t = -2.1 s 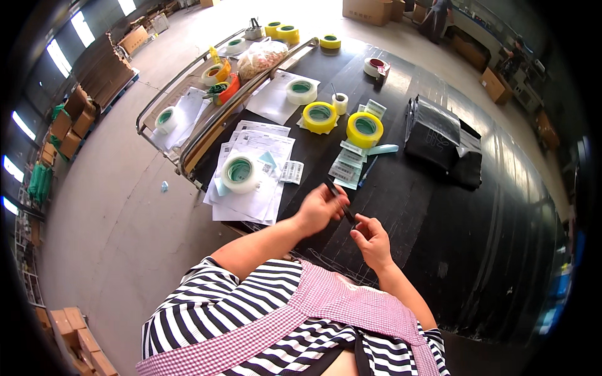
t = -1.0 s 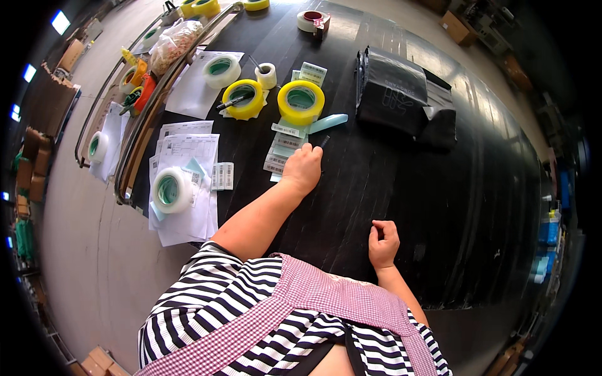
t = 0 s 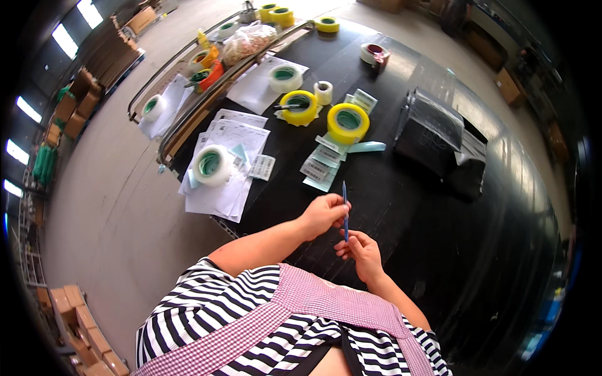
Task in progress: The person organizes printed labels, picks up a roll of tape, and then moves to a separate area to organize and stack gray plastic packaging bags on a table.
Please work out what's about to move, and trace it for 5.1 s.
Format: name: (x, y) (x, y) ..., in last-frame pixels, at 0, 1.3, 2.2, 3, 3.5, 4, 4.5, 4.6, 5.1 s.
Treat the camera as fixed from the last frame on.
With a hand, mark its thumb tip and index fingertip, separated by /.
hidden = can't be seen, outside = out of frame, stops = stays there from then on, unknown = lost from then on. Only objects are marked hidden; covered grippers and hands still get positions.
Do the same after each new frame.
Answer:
blue pen: (345, 211) (289, 106) stops
stack of glossy dark gray plastic bags: (430, 132) (430, 132) (433, 135) (438, 139) (438, 139) (436, 134) (433, 135) (430, 134) (432, 173)
single long gray plastic bag: (469, 164) (469, 164) (467, 208) (449, 242) (431, 254) (456, 250) stops
left hand: (346, 206)/(348, 205) (371, 132)/(373, 131) (405, 132)/(397, 112) (469, 248)/(478, 235) (396, 308)/(402, 312) (426, 140)/(423, 127) (423, 128)/(410, 111) (419, 131)/(412, 108) (403, 184)/(408, 175)
right hand: (351, 237)/(342, 236) (459, 178)/(463, 172) (445, 250)/(446, 251) (479, 256)/(476, 256) (443, 323)/(443, 316) (445, 349)/(453, 332) (464, 148)/(462, 151) (461, 136)/(456, 142) (485, 217)/(469, 199)

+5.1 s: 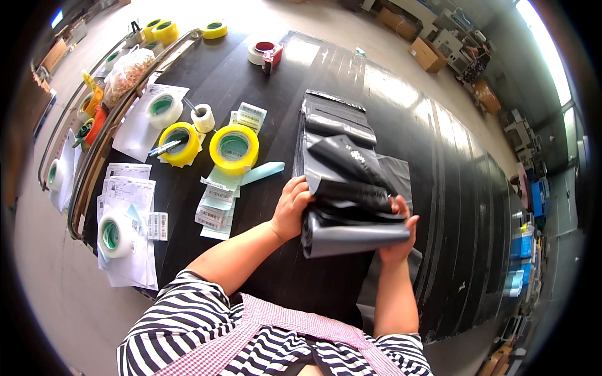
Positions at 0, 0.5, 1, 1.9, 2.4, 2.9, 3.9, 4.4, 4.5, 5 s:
stack of glossy dark gray plastic bags: (346, 188) (331, 228) (329, 237) (336, 228) (328, 223) (332, 220) (329, 263) (353, 243) (337, 242) (336, 237)
left hand: (313, 209)/(315, 199) (277, 267)/(288, 256) (291, 290)/(323, 254) (340, 80)/(331, 60) (311, 219)/(316, 179) (320, 197)/(325, 152) (329, 227)/(338, 220) (299, 249)/(324, 268) (278, 244)/(313, 262) (311, 251)/(318, 257)
right hand: (422, 219)/(398, 202) (366, 279)/(369, 256) (350, 285)/(364, 260) (354, 290)/(361, 264) (340, 270)/(363, 251) (339, 265)/(368, 242) (386, 311)/(367, 298) (450, 218)/(436, 190) (415, 172)/(394, 158) (326, 325)/(311, 321)

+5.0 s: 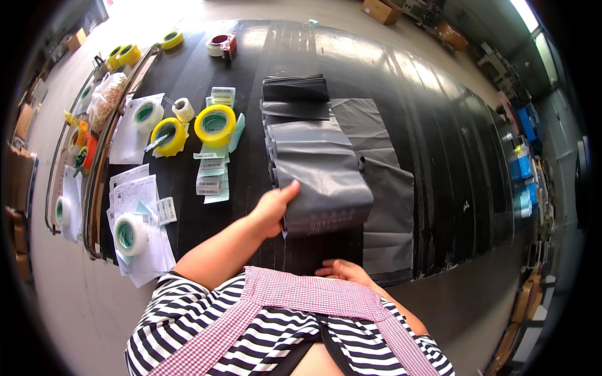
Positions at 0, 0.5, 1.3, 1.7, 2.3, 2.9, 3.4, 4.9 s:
stack of glossy dark gray plastic bags: (315, 164) (341, 190) (449, 375) (457, 368) (487, 334) (510, 303) (522, 279) (519, 250)
left hand: (299, 184)/(308, 192) (341, 258)/(347, 226) outside (436, 365)/(438, 359) (470, 335)/(471, 326) (500, 305)/(498, 302) (513, 287)/(511, 284) (495, 221)/(495, 216)
right hand: (338, 258)/(323, 260) (382, 237)/(350, 207) outside (451, 367)/(450, 362) (464, 339)/(460, 333) (502, 310)/(500, 306) (509, 291)/(508, 287) (505, 277)/(500, 277)

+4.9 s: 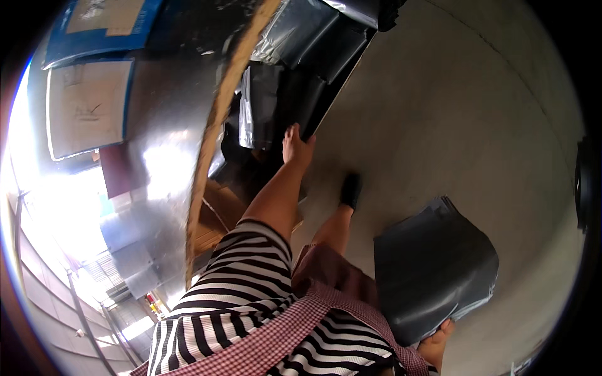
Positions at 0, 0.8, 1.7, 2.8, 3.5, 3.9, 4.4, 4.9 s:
stack of glossy dark gray plastic bags: (433, 268) (422, 198) (262, 81) (248, 182) hidden hidden hidden hidden
stack of long matte gray plastic bags: (261, 106) (260, 121) (227, 158) (393, 314) outside outside outside (189, 370)
left hand: (313, 138)/(298, 126) (253, 132)/(248, 129) (215, 178)/(220, 172) (353, 346)/(369, 317) outside outside outside outside
right hand: (441, 319)/(439, 302) (450, 293)/(453, 261) (289, 103)/(294, 98) (466, 281)/(442, 271) (208, 374)/(214, 372) (196, 373)/outside (178, 359)/(187, 366) (182, 353)/(190, 359)

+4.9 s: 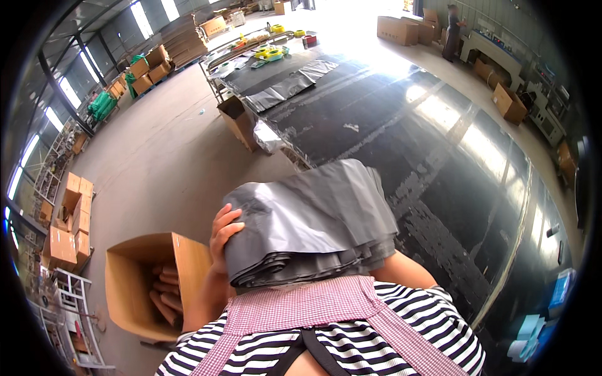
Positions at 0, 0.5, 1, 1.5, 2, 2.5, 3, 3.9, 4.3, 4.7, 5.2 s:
stack of long matte gray plastic bags: (309, 224) (332, 145) (319, 99) (334, 108) (332, 110) (326, 96) (316, 87) (307, 84) (303, 90) (292, 91) (290, 100)
left hand: (251, 237)/(240, 227) (289, 145)/(298, 134) (291, 128)/(302, 120) (301, 110)/(307, 112) (341, 87)/(347, 82) (334, 75)/(334, 72) (322, 93)/(330, 91) (304, 91)/(317, 90) (282, 96)/(293, 96) (309, 109)/(316, 107) (321, 113)/(330, 116)
right hand: (343, 190)/(315, 200) (371, 127)/(353, 128) (375, 105)/(365, 111) (339, 116)/(352, 111) (328, 117)/(341, 113) (341, 105)/(357, 100) (287, 95)/(291, 99) (293, 91)/(292, 89) (275, 103)/(282, 95) (261, 56)/(272, 55) (265, 68)/(270, 66)

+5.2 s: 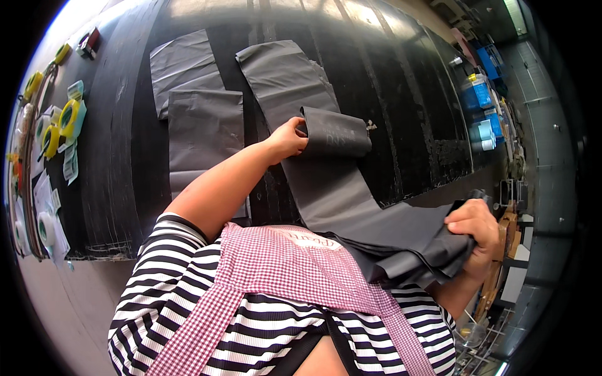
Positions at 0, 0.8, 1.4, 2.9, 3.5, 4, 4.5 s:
stack of long matte gray plastic bags: (334, 188) (357, 185) (366, 198) (352, 168) (363, 92) (367, 22) hidden
left hand: (311, 140)/(307, 129) (332, 199)/(350, 198) (370, 134)/(375, 129) (369, 168)/(374, 160) (352, 216)/(370, 201) (285, 50)/(331, 70) outside
right hand: (447, 239)/(455, 228) (417, 268)/(423, 264) (417, 267)/(423, 264) (398, 188)/(395, 183) unknown

